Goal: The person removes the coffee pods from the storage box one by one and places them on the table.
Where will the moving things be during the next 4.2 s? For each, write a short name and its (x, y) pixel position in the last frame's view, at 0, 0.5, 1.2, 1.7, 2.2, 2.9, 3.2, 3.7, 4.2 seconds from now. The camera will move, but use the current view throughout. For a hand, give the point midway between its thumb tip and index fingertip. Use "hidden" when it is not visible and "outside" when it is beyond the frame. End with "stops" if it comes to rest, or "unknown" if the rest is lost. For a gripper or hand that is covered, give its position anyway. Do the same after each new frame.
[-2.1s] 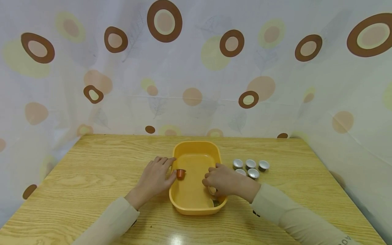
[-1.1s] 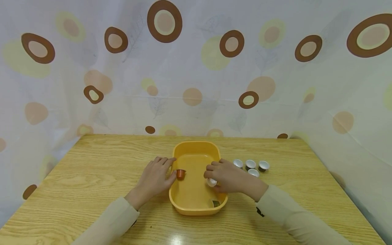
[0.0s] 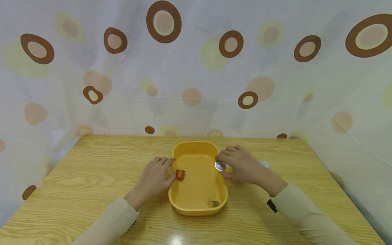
beige coffee pod with silver lid: (220, 166) (231, 163) (250, 166) (260, 168) (266, 171) (266, 175) stops
right hand: (222, 165) (232, 162) (250, 165) (260, 167) (265, 170) stops

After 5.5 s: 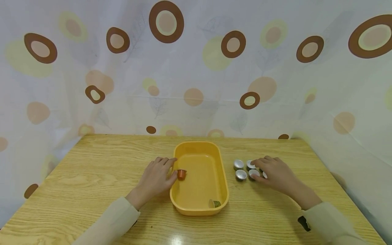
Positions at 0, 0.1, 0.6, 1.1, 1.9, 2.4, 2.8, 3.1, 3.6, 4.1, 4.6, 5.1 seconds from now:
olive green coffee pod: (216, 203) (216, 203) (216, 203) (216, 203) (216, 203) (216, 203) (216, 203) (216, 203) (215, 202) (213, 200) (212, 198) (212, 196)
right hand: (253, 169) (251, 169) (240, 171) (230, 172) (220, 182) (215, 190) (213, 194) (213, 195) stops

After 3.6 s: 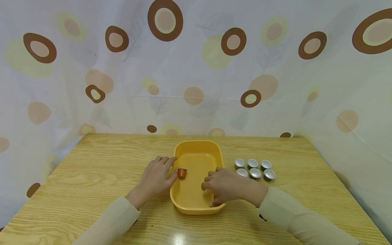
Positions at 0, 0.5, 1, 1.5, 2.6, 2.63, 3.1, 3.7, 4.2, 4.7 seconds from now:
olive green coffee pod: (215, 201) (214, 199) (213, 198) (212, 195) (215, 180) (215, 180) (221, 171) (230, 167) (236, 173) (241, 180)
right hand: (213, 195) (213, 197) (213, 198) (215, 197) (215, 179) (216, 179) (222, 172) (230, 166) (237, 173) (240, 180)

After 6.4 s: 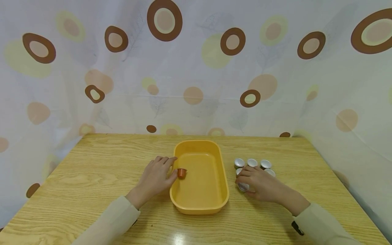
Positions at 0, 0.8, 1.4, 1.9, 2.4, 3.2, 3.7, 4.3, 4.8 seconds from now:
right hand: (243, 186) (241, 179) (230, 169) (218, 168) (206, 168) (193, 169) (190, 170) stops

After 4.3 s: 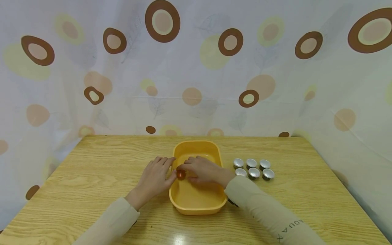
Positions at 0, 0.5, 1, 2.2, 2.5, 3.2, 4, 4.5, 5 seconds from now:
copper orange coffee pod: (181, 174) (184, 176) (186, 177) (193, 176) (197, 173) (212, 169) (229, 165) (237, 170) (246, 175)
right hand: (188, 172) (190, 172) (191, 173) (197, 173) (201, 172) (213, 169) (228, 165) (236, 170) (244, 174)

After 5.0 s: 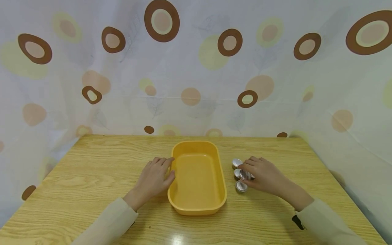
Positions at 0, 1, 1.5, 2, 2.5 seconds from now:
copper orange coffee pod: (245, 175) (254, 184) stops
right hand: (243, 174) (252, 181) stops

